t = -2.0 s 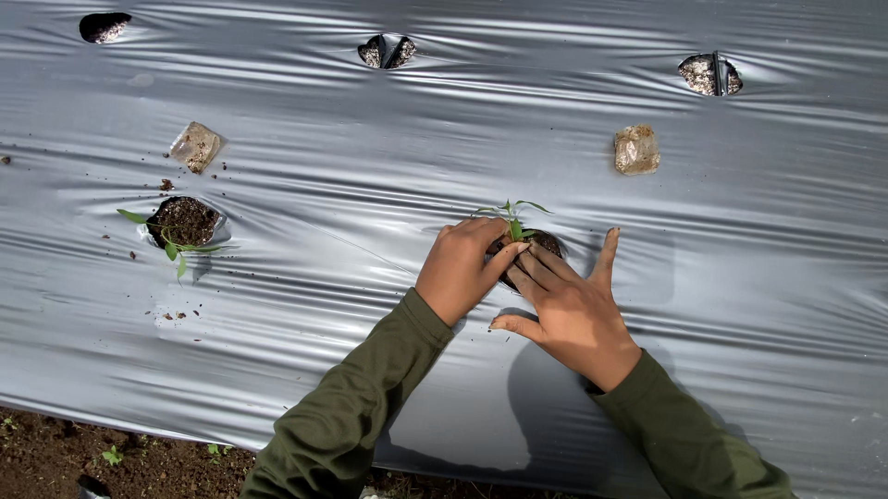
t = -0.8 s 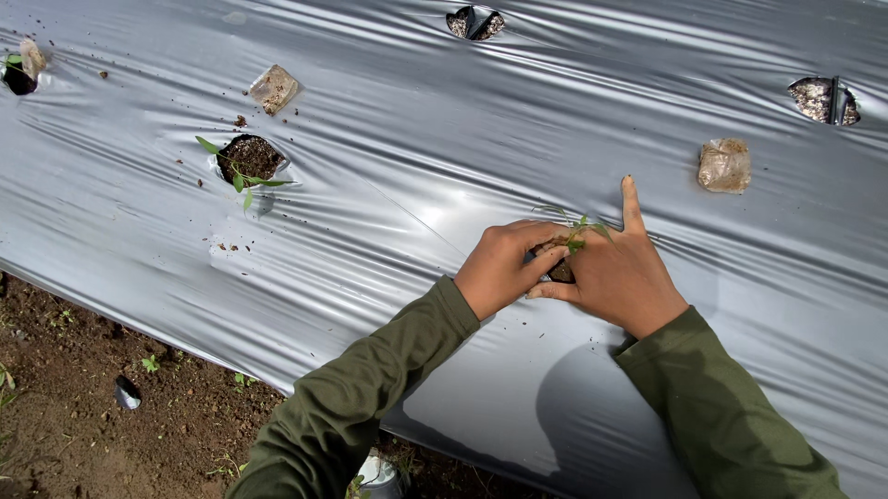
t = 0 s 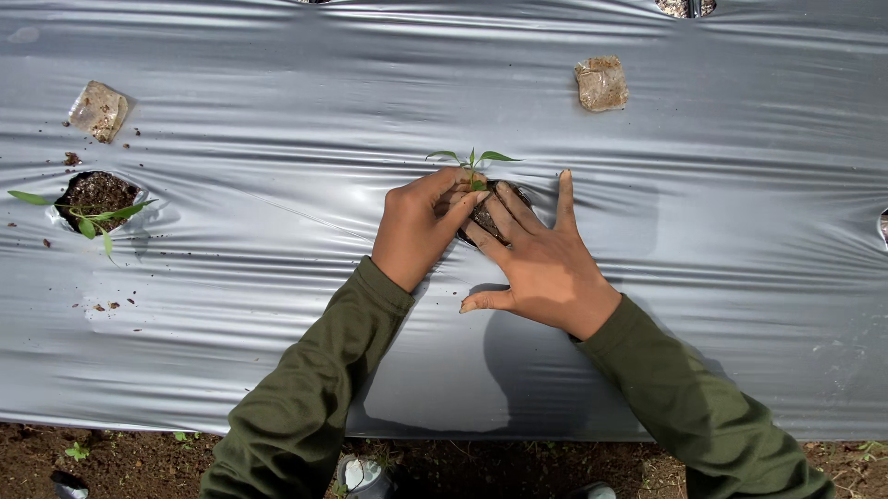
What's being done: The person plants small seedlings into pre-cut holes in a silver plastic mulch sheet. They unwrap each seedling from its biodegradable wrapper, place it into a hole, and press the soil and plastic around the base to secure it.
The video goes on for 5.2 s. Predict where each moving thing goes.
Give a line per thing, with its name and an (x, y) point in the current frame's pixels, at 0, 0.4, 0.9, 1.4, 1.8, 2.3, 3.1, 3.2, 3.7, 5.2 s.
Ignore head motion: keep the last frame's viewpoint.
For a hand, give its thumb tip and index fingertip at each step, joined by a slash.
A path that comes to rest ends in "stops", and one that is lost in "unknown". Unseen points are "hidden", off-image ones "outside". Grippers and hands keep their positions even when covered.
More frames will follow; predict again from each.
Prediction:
small green seedling: (473, 173) (479, 174) (471, 182) (490, 186) (491, 179) (488, 178) (441, 192) stops
left hand: (475, 196)/(482, 183) (492, 206)/(487, 187) (480, 215)/(475, 197) (491, 204)/(488, 198) (494, 198)/(489, 193) (491, 198)/(489, 194) (476, 261)/(475, 251) (482, 265)/(485, 260) (610, 299)/(612, 301) outside
right hand: (464, 307)/(460, 215) (441, 294)/(470, 212) (463, 307)/(482, 249) (466, 293)/(488, 270) (469, 289)/(487, 247) (437, 288)/(477, 221) (478, 286)/(492, 245) (526, 254)/(520, 240) (863, 259)/(859, 254) outside

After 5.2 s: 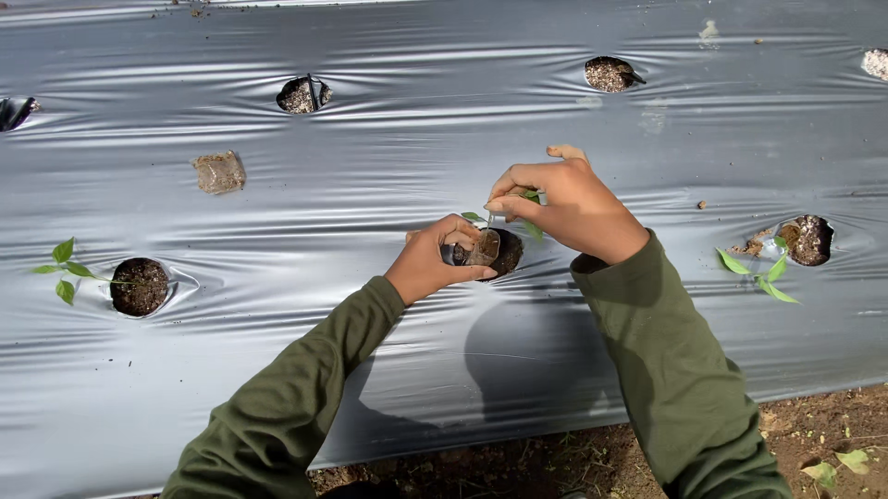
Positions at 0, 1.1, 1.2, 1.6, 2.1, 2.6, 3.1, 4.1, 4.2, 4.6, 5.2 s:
small green seedling: (493, 218) (518, 206) (520, 203) (536, 192) (537, 196) (552, 195) (558, 208) (505, 241) (512, 261) stops
translucent soil-stained seedling wrapper: (480, 247) (476, 231) (469, 225) (477, 230) (479, 230) (486, 223) (485, 224) (487, 241) stops
left hand: (491, 275)/(481, 235) (466, 237)/(463, 212) (471, 247)/(460, 207) (478, 244)/(469, 216) (474, 235)/(467, 215) (468, 217)/(461, 198) (469, 217)/(462, 204) (480, 237)/(482, 216) (482, 238)/(477, 221) (483, 241)/(476, 220) (479, 239)/(479, 211)
right hand: (500, 200)/(496, 202) (495, 206)/(488, 203) (494, 206)/(487, 201) (505, 202)/(498, 201) (509, 201)/(504, 205) (525, 197)/(517, 198) (537, 207)/(530, 208) (520, 241)/(495, 210) (500, 252)/(485, 214) (498, 233)/(494, 224) (492, 240)/(492, 234)

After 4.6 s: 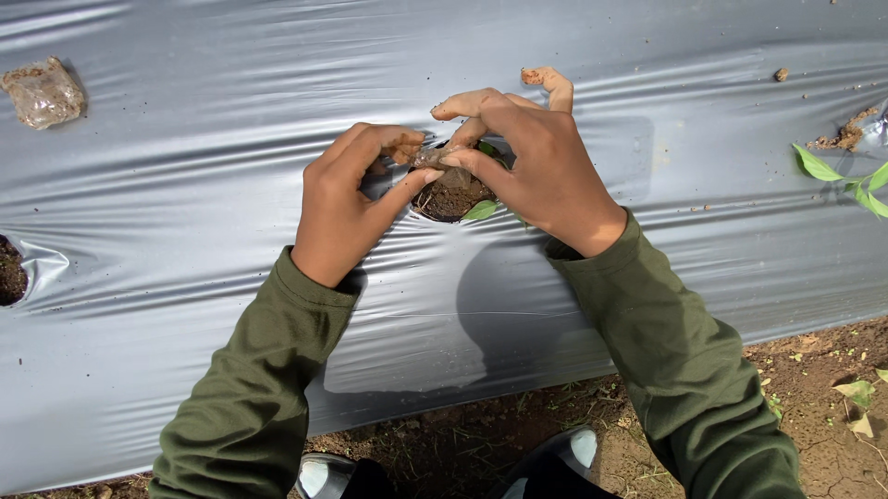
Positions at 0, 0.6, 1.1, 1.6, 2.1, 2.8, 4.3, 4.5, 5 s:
small green seedling: (480, 191) (480, 191) (480, 191) (480, 191) (497, 195) (493, 198) (442, 150) (442, 144) (446, 129)
translucent soil-stained seedling wrapper: (441, 166) (447, 173) (443, 165) (449, 166) hidden hidden outside stops
left hand: (432, 167)/(416, 133) (427, 163)/(420, 117) (408, 158)/(393, 101) (410, 163)/(402, 112) (476, 165)/(510, 157) (485, 181)/(498, 177) (428, 158)/(428, 151) (443, 151)/(435, 142) (442, 133)/(436, 129)
right hand: (451, 152)/(444, 138) (447, 162)/(447, 153) (447, 151)/(456, 156) (458, 146)/(464, 152) (588, 17)/(607, 40) (552, 145)/(553, 131) (412, 252)/(501, 160) (424, 251)/(494, 162) (417, 269)/(444, 168)

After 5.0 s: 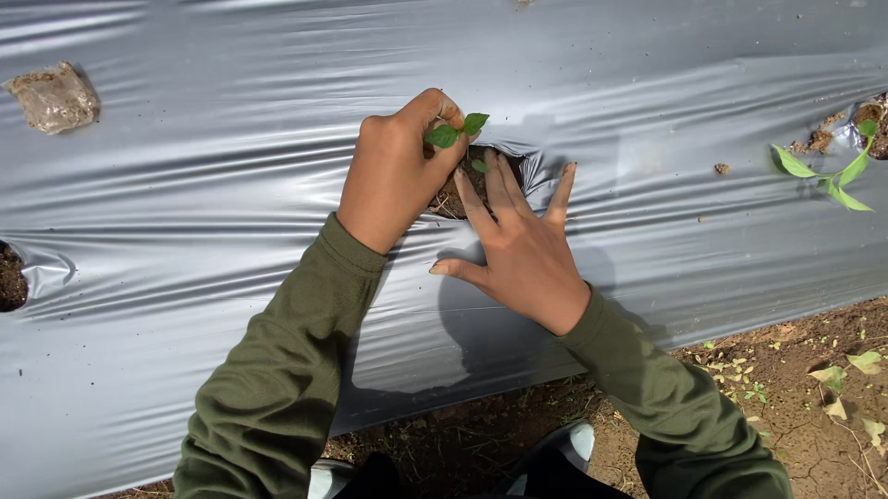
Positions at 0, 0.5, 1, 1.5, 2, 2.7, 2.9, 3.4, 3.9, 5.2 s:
small green seedling: (462, 136) (460, 157) (456, 172) (452, 186) stops
left hand: (459, 139)/(454, 135) (454, 159)/(453, 156) (449, 195)/(456, 142) (461, 380)/(437, 306) (462, 448)/(446, 378) (438, 419)/(426, 355) (313, 400)/(309, 341) outside outside outside
right hand: (433, 269)/(459, 172) (414, 248)/(457, 173) (434, 260)/(467, 186) (445, 221)/(472, 133) (450, 222)/(472, 144) (462, 262)/(455, 171) (455, 251)/(464, 177) (463, 290)/(479, 236) outside outside

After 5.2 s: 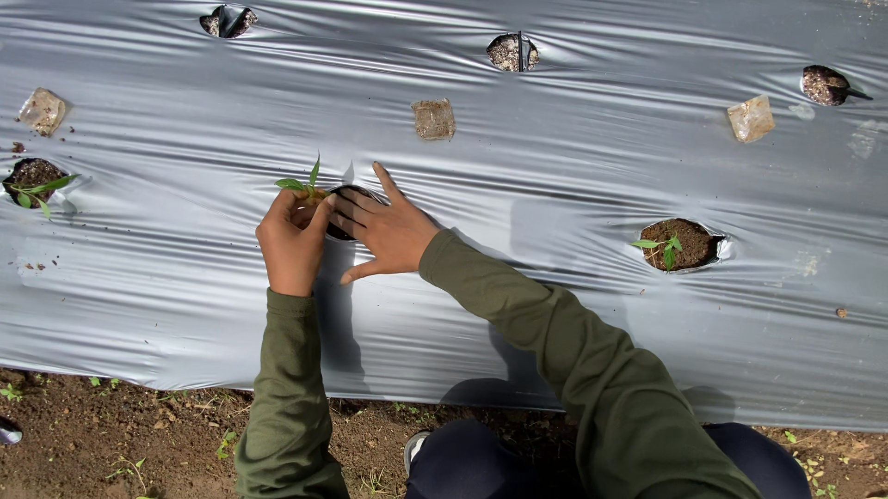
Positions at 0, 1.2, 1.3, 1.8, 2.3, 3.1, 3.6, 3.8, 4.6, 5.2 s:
small green seedling: (308, 189) (376, 198) (376, 198) hidden hidden hidden hidden hidden hidden hidden
left hand: (330, 198)/(318, 198) (612, 326)/(609, 324) (703, 373)/(686, 366) (803, 361)/(842, 326) (802, 358)/(837, 325) (879, 332)/outside outside outside outside outside
right hand: (338, 283)/(337, 219) (839, 353)/(860, 364) outside outside outside outside outside outside outside outside

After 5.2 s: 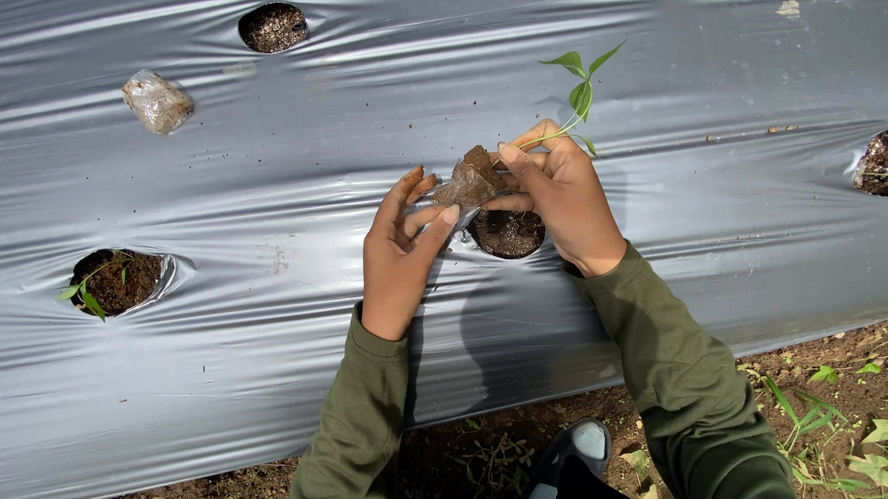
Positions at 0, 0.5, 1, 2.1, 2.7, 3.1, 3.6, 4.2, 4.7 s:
leafy green seedling: (566, 121) (579, 121) (588, 133) (488, 209) (491, 190) (516, 170) (488, 176) (494, 163) (495, 167)
translucent soil-stained seedling wrapper: (466, 186) (467, 193) (473, 192) (505, 195) (484, 102) stops
left hand: (453, 214)/(427, 177) (465, 206)/(430, 162) (442, 194)/(435, 182) (480, 180)/(481, 160) (437, 137)/(431, 95) (485, 241)/(486, 186) (497, 216)/(490, 187) (493, 189)/(486, 191) (494, 196)/(492, 190)
right hand: (506, 149)/(506, 156) (513, 152)/(514, 159) (524, 155)/(522, 159) (502, 207)/(503, 206) (502, 191)/(507, 182) (521, 173)/(525, 155) (507, 192)/(511, 169) (427, 350)/(419, 261) (483, 331)/(506, 229)

